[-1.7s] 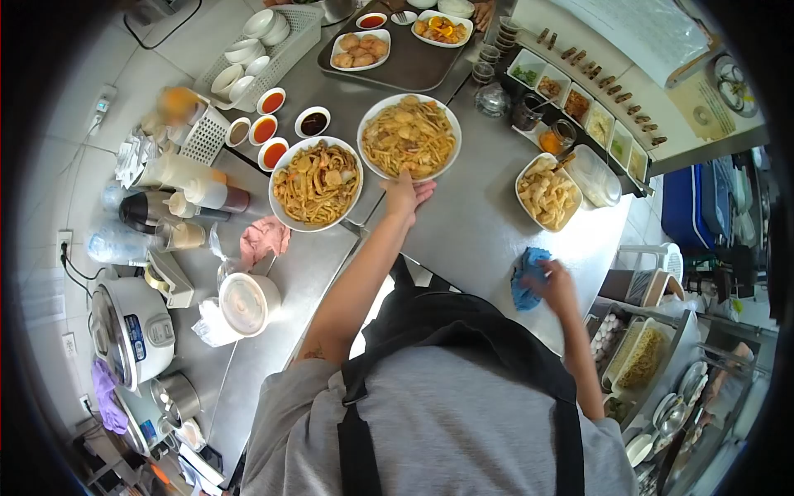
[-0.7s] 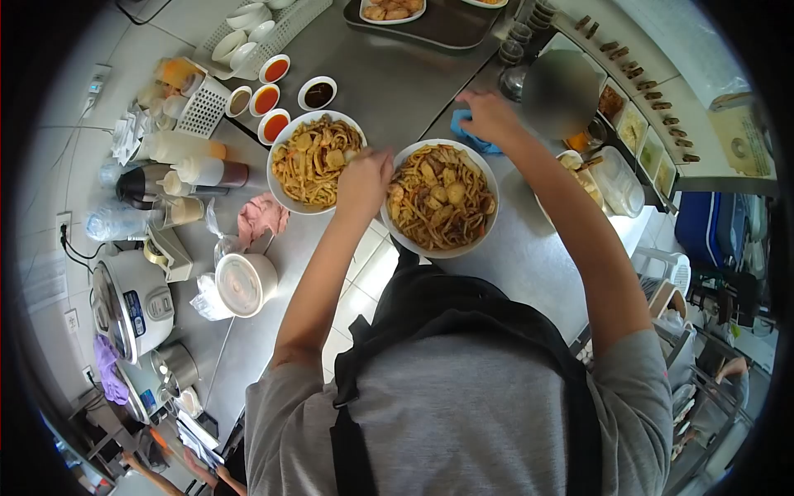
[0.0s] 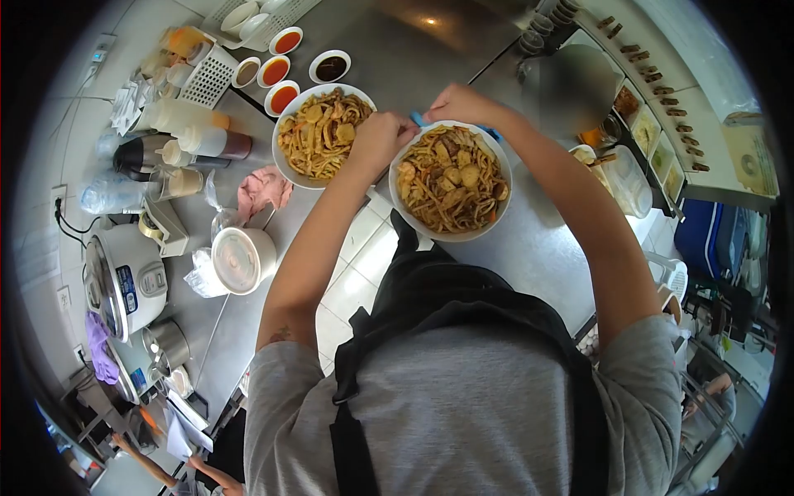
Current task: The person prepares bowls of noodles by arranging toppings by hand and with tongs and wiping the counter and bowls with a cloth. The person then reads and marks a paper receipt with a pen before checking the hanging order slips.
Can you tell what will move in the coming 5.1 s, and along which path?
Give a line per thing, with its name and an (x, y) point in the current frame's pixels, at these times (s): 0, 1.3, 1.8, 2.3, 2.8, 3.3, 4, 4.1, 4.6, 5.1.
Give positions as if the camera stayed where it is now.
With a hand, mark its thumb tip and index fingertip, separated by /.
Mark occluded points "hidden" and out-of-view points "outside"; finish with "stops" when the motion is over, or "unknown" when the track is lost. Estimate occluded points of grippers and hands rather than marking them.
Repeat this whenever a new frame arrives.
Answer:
white bowl of darker fried noodles: (450, 181) (457, 197) (454, 182) (460, 188) (464, 190) (464, 188) (465, 200) (463, 200) (461, 192) (444, 161)
blue cloth: (486, 130) (503, 159) (512, 166) (528, 202) (530, 207) (527, 198) (530, 216) (525, 209) (520, 215) (509, 163)
left hand: (413, 134)/(412, 129) (469, 136)/(468, 133) (433, 129)/(433, 125) (404, 168)/(403, 163) (401, 191)/(401, 187) (477, 130)/(477, 128) (452, 140)/(445, 136) (450, 141)/(442, 137) (435, 143)/(442, 132) (419, 110)/(418, 106)
right hand: (429, 122)/(436, 122) (498, 155)/(501, 148) (507, 158)/(515, 157) (505, 216)/(518, 221) (534, 175)/(541, 176) (506, 158)/(517, 153) (525, 210)/(532, 217) (514, 215)/(525, 218) (517, 223)/(519, 210) (511, 152)/(497, 133)

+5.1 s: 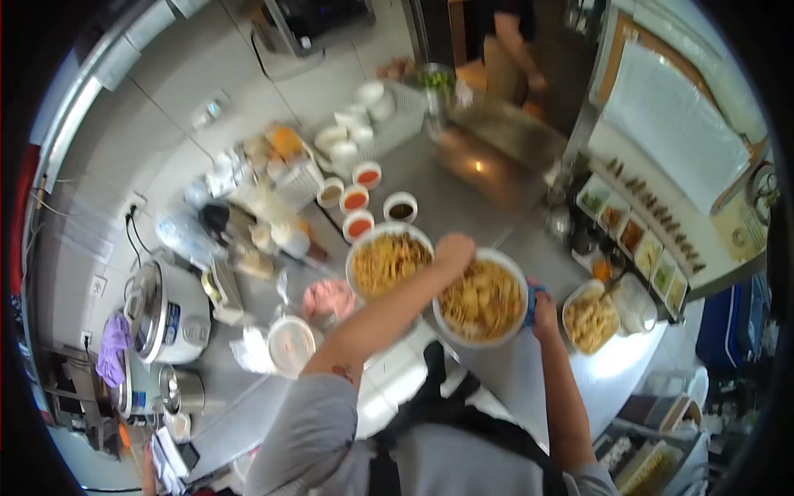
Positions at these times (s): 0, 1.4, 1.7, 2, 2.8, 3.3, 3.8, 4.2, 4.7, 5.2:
white bowl of darker fried noodles: (481, 299) (533, 276) stops
white bowl of yellow fried noodles: (388, 263) (419, 283) (425, 286) (427, 285) (418, 282) stops
blue cloth: (532, 301) (473, 235) (477, 226) (482, 224) (481, 228) (477, 231) (477, 235) (477, 253) (477, 268) (470, 296)
left hand: (466, 257)/(466, 253) (373, 265)/(372, 268) (394, 246)/(395, 244) (401, 249)/(400, 245) (417, 232)/(419, 229) (424, 240)/(425, 238) (406, 247)/(405, 244) (385, 262)/(384, 258) (379, 287)/(381, 299) (413, 330)/(427, 337)
right hand: (534, 292)/(524, 277) (458, 216)/(462, 214) (430, 236)/(435, 233) (428, 241)/(431, 236) (428, 238)/(432, 236) (450, 259)/(459, 253) (454, 267)/(466, 254) (463, 277)/(474, 272) (461, 297)/(468, 300) (457, 323)/(467, 319)

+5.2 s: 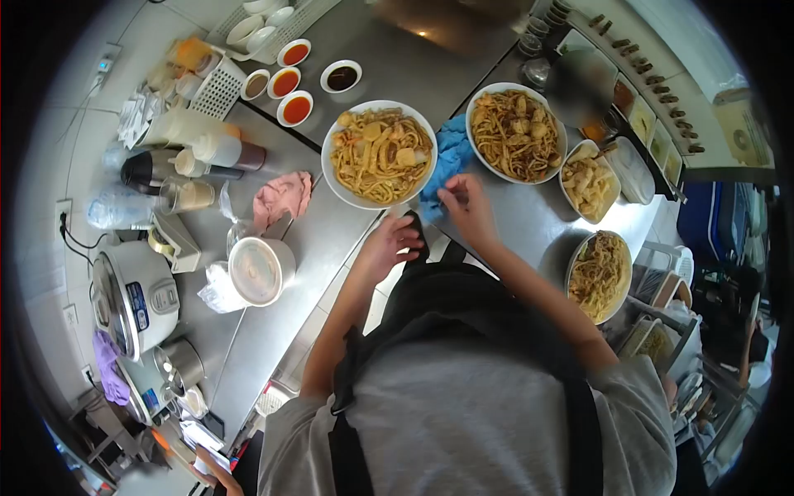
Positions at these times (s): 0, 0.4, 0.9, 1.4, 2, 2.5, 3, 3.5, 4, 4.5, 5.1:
white bowl of yellow fried noodles: (380, 155) (380, 151) (378, 153) (378, 151) (380, 152) (389, 163) (394, 166) (358, 140) (412, 36) (418, 9) (418, 9)
blue cloth: (448, 159) (449, 173) (442, 193) (454, 168) (432, 117) (410, 111) (423, 106) (438, 131) stops
left hand: (386, 212)/(404, 216) (348, 194)/(338, 172) (317, 202)/(306, 183) (340, 190)/(334, 178) (325, 145)/(326, 130) (331, 147)/(338, 134) (353, 189)/(355, 178) (315, 182)/(315, 165) (390, 51)/(392, 46) (439, 86)/(447, 86) (475, 116)/(478, 114)
right hand: (438, 194)/(450, 187) (450, 200)/(451, 183) (356, 112)/(355, 112) (450, 223)/(437, 209) (378, 92)/(381, 86) (389, 112)/(395, 105) (436, 112)/(430, 105) (481, 118)/(486, 93) (614, 89)/(615, 107) (561, 34)/(564, 37) (567, 64)/(569, 62)

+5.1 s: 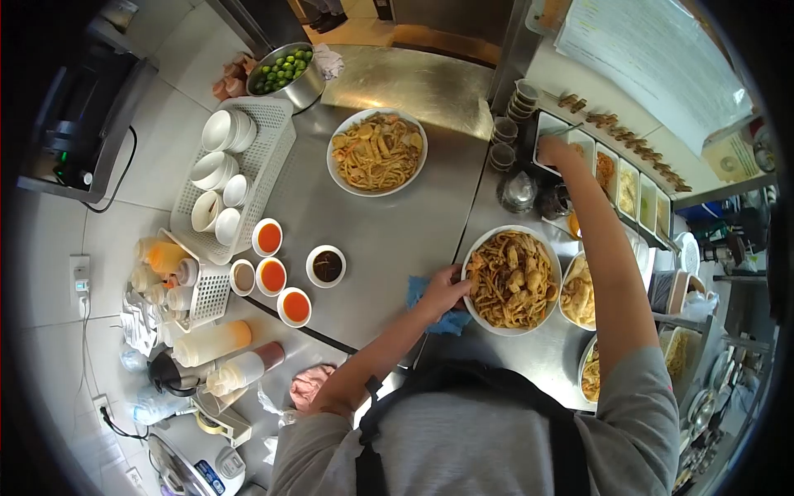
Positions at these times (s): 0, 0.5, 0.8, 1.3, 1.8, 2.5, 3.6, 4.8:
white bowl of darker fried noodles: (511, 280) (455, 215) (454, 205) stops
left hand: (470, 284)/(470, 271) (414, 238)/(420, 231) (412, 227)/(417, 221) (401, 296)/(396, 283) (399, 299)/(398, 291) (401, 299)/(403, 294) stops
right hand: (542, 158)/(542, 151) (548, 137)/(548, 132) (509, 171)/(500, 159) (475, 190)/(465, 177) (465, 192)/(455, 180) (539, 156)/(543, 153) (367, 115)/(360, 116) (592, 171)/(597, 161)

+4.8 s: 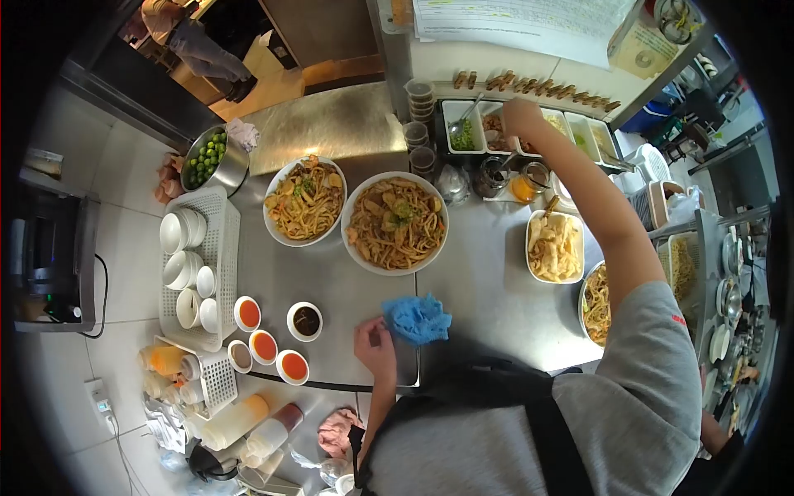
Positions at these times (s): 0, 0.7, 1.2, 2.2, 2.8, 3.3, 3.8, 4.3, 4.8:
right hand: (511, 133)/(513, 122) (500, 146)/(507, 136) (494, 143)/(493, 138) (490, 134)/(490, 128) (393, 205)/(386, 196) (393, 201)/(385, 192) (491, 142)/(491, 134) (498, 130)/(496, 125) (422, 121)/(416, 117)

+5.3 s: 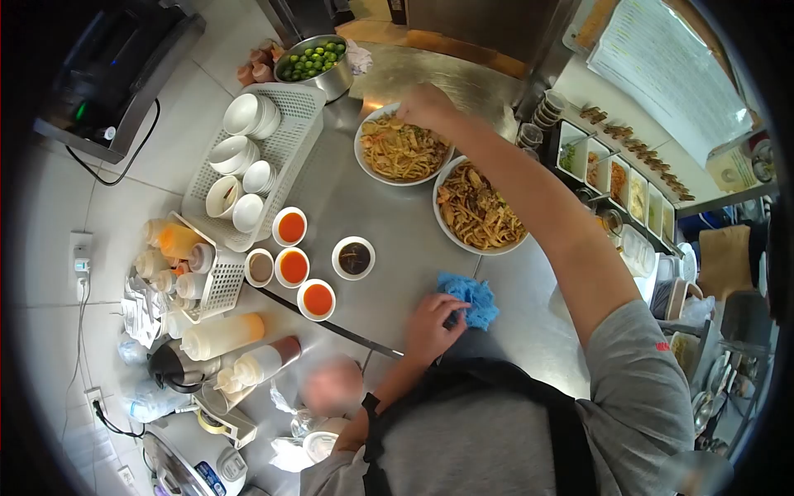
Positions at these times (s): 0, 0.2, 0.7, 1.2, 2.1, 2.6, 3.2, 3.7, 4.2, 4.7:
white bowl of pale fried noodles: (608, 362) (608, 362) (608, 362) (608, 362) (608, 362) (614, 353) (533, 338) (461, 312) stops
blue cloth: (468, 300) (470, 301) (473, 316) (487, 326) (536, 355) (543, 363) (536, 367) (530, 369) (549, 365) hidden
left hand: (461, 316)/(464, 304) (477, 323)/(480, 302) (455, 315)/(460, 305) (456, 318)/(480, 314) (530, 358)/(526, 329) (523, 380)/(532, 360) (425, 453)/(422, 446) unknown
right hand: (400, 120)/(408, 114) (411, 146)/(410, 133) (666, 334)/(685, 315) (541, 368)/(534, 358) (578, 355)/(586, 334) (621, 385)/(613, 375) (562, 383)/(549, 364) (513, 360)/(509, 347) (568, 340)/(579, 317) (150, 465)/(134, 407)

